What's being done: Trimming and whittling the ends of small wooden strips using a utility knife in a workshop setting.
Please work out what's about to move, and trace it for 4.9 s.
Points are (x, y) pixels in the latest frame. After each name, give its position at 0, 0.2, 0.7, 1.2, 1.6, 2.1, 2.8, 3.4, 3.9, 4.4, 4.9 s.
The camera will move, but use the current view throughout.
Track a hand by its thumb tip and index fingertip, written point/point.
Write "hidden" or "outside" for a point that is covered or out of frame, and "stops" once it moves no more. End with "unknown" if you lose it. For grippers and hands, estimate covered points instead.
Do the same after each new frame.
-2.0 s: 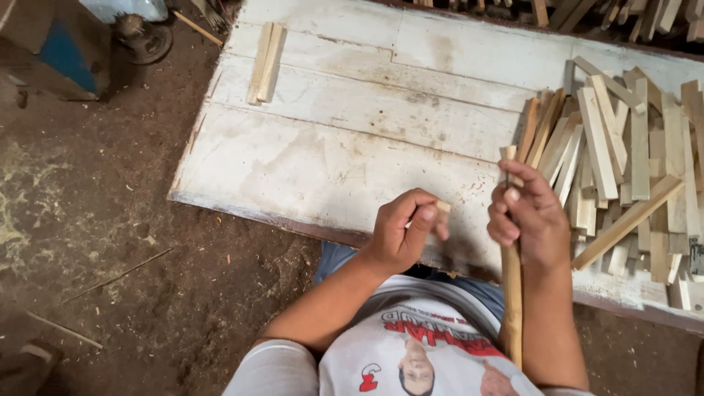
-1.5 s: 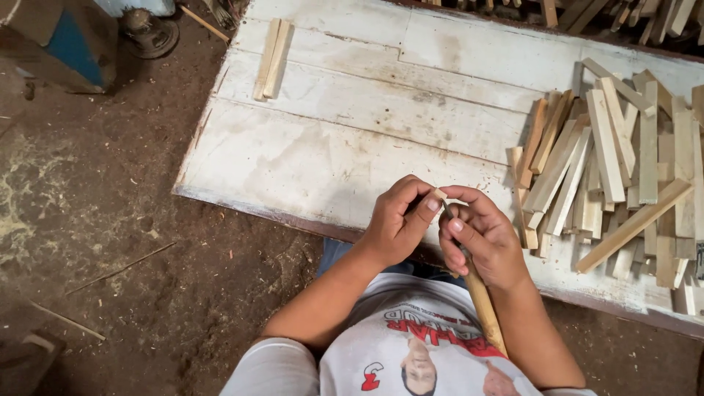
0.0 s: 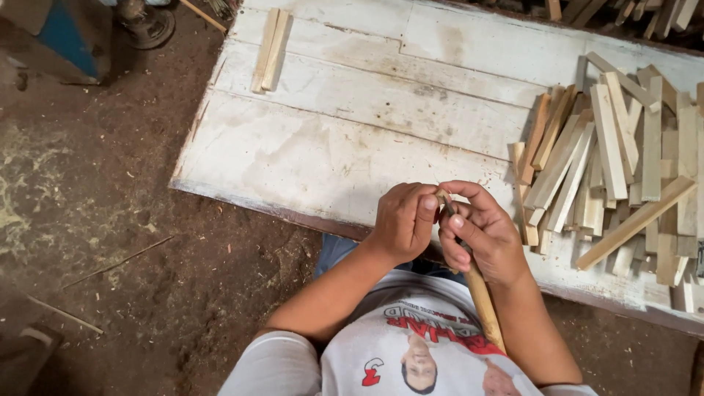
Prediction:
long wooden-handled knife: (475, 279) (474, 277) (473, 266) (393, 127) (353, 113) (422, 135) (594, 332) (518, 304) (497, 294) stops
reddish-brown wooden strip: (436, 201) (430, 201) (398, 234) (323, 83) (296, 51) (286, 45) (283, 57) stops
pale cream wooden strip: (608, 141) (608, 141) (608, 141) hidden hidden hidden (626, 132) (503, 202) (476, 208) (470, 225) (476, 216)
left hand: (431, 192)/(442, 202) (424, 192)/(436, 203) (415, 183)/(423, 200) (324, 132)/(319, 128) (295, 94)/(293, 93) (315, 94)/(294, 79) (600, 177)/(617, 175) (477, 210)/(480, 192) (459, 211)/(469, 187) (464, 224)/(458, 215) (464, 220)/(465, 196)
right hand: (453, 220)/(444, 187) (450, 215)/(441, 190) (431, 204)/(435, 164) (338, 50)/(345, 27) (305, 48)/(319, 21) (352, 63)/(359, 30) (641, 267)/(606, 233) (502, 239)/(501, 202) (477, 231)/(476, 192) (480, 227)/(473, 200) (476, 230)/(472, 198)

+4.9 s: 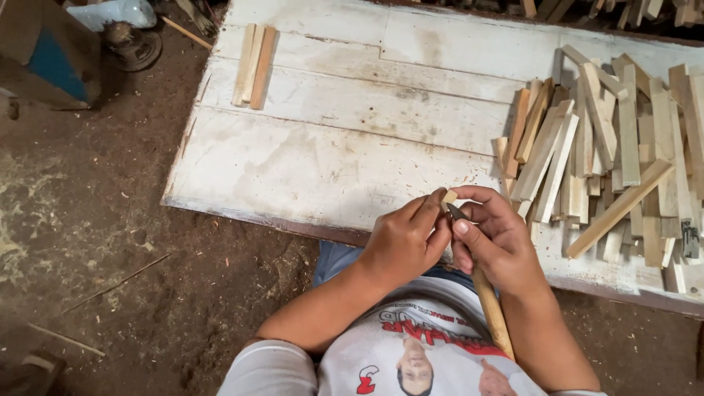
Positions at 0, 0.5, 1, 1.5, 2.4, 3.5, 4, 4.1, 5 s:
pale cream wooden strip: (444, 207) (448, 206) (429, 207) (429, 211) (434, 199) (434, 208) (431, 203) (431, 203) (425, 207)
left hand: (447, 214)/(446, 190) (449, 213)/(450, 192) (437, 204)/(443, 204) (440, 210)/(435, 214) (430, 195)/(437, 192) (434, 205)/(431, 200) (415, 194)/(436, 202) (416, 193)/(437, 204) (429, 202)/(431, 211)
right hand: (460, 223)/(454, 192) (465, 219)/(459, 191) (470, 227)/(460, 191) (457, 228)/(448, 202) (466, 224)/(458, 190) (454, 220)/(445, 196) (456, 226)/(446, 192) (449, 226)/(440, 194) (448, 228)/(439, 198)

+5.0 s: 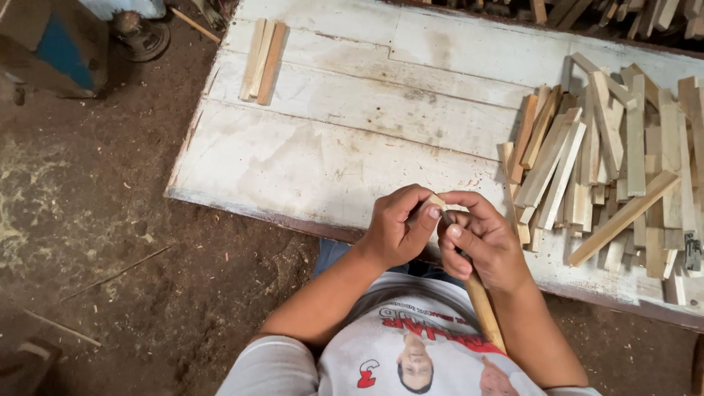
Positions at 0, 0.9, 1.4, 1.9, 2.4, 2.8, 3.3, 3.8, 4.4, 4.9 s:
long wooden-handled knife: (474, 286) (463, 273) (484, 278) (473, 277) (471, 278) (472, 276) (470, 276) (472, 279) (466, 280) (471, 273)
pale cream wooden strip: (429, 207) (384, 224) (410, 248) (424, 198) (427, 197) (427, 197) (433, 197) (433, 198) (417, 203) (420, 204)
left hand: (434, 202)/(435, 211) (326, 211)/(365, 228) (416, 239)/(433, 213) (424, 202)/(427, 176) (421, 203)/(428, 179) (426, 204)/(428, 180) (428, 203)/(431, 179) (431, 204)/(430, 180) (425, 201)/(421, 195) (427, 205)/(419, 200)
right hand: (452, 229)/(444, 198) (425, 220)/(420, 198) (449, 211)/(454, 173) (449, 217)/(446, 181) (444, 215)/(443, 179) (448, 212)/(443, 182) (447, 215)/(442, 180) (453, 211)/(446, 178) (443, 222)/(434, 191) (448, 213)/(439, 190)

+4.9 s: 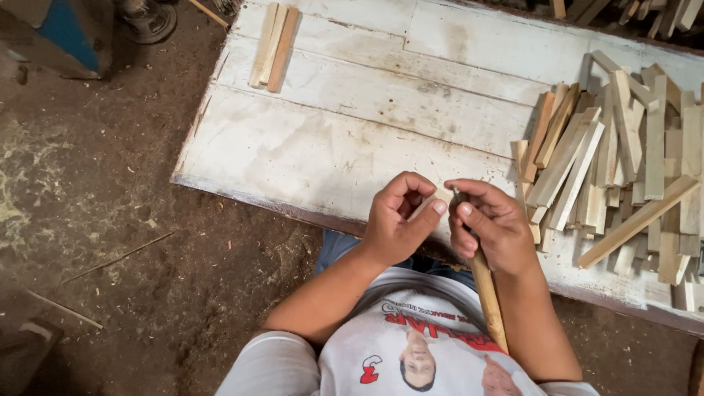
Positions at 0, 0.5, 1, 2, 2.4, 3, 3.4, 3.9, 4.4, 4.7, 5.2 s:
long wooden-handled knife: (483, 273) (480, 276) (477, 279) (476, 275) (484, 272) (482, 271) (477, 274) (478, 275) (481, 272) (497, 265) (481, 266)
left hand: (441, 202)/(433, 197) (434, 196)/(435, 193) (440, 200)/(436, 189) (444, 199)/(438, 186) (447, 199)/(442, 185) (435, 186)/(442, 186) (439, 192)/(437, 195) (444, 195)/(437, 193) (442, 192)/(437, 194) (435, 197)/(443, 200) (426, 197)/(437, 205)
right hand: (462, 211)/(453, 187) (464, 213)/(456, 187) (454, 221)/(449, 189) (455, 218)/(449, 184) (467, 211)/(458, 182) (463, 211)/(454, 178) (456, 215)/(448, 187) (458, 217)/(450, 188) (459, 211)/(452, 190) (487, 196)/(479, 169) (464, 203)/(454, 177)

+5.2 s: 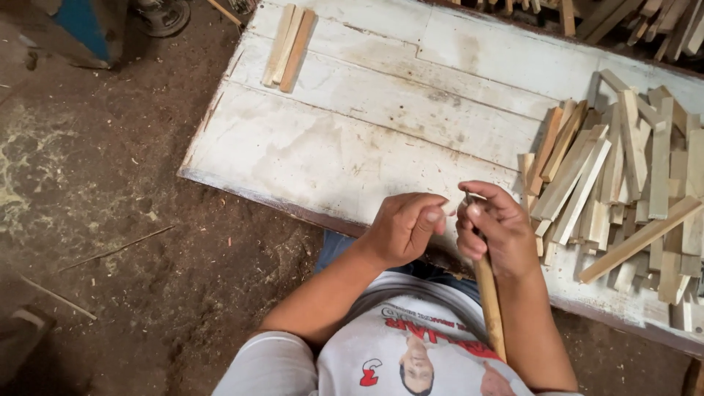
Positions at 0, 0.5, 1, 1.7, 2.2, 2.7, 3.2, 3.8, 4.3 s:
long wooden-handled knife: (485, 277) (463, 272) (417, 140) (400, 123) (542, 297) (576, 354) (560, 344) (514, 307) (493, 306)
pale cream wooden strip: (438, 213) (395, 240) (350, 88) (315, 51) (306, 59) stops
beige wooden strip: hidden hidden hidden hidden hidden (597, 105) (587, 131) (480, 213) (468, 221)
left hand: (435, 206)/(445, 215) (413, 189)/(418, 202) (343, 140)/(334, 123) (315, 98)/(302, 90) (531, 164)/(525, 156) (627, 119)/(600, 114) (632, 115)/(610, 119) (484, 217)/(489, 194) (464, 224)/(472, 203)
right hand: (471, 214)/(463, 188) (430, 210)/(430, 177) (368, 58)/(377, 38) (347, 44)/(357, 27) (537, 225)/(529, 190) (601, 296)/(574, 276) (569, 293)/(559, 282) (503, 247)/(501, 213) (478, 242)/(478, 210)

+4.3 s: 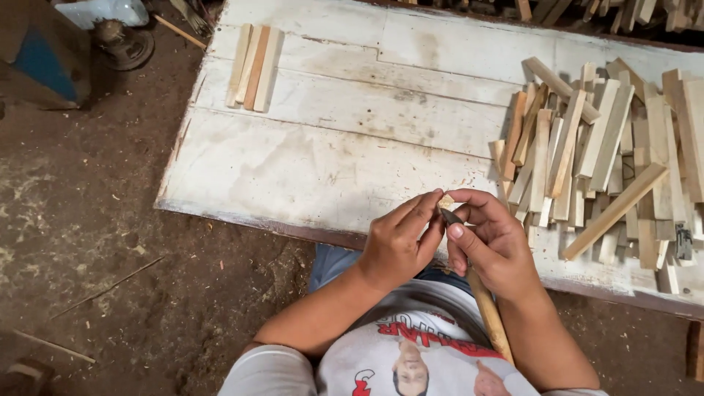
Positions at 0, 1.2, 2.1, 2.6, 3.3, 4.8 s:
long wooden-handled knife: (479, 288) (498, 287) (482, 284) (480, 287) (469, 293) (470, 292)
beige wooden strip: (442, 208) (433, 206) (418, 229) (426, 214) stops
left hand: (439, 211)/(443, 190) (431, 211)/(442, 200) (434, 226)/(423, 223) (430, 218)/(429, 209) (430, 217)/(426, 210) (429, 212)/(430, 226)
right hand: (456, 227)/(452, 195) (489, 226)/(478, 197) (460, 222)/(449, 198) (463, 223)/(455, 196) (445, 236)/(437, 204) (445, 236)/(436, 208)

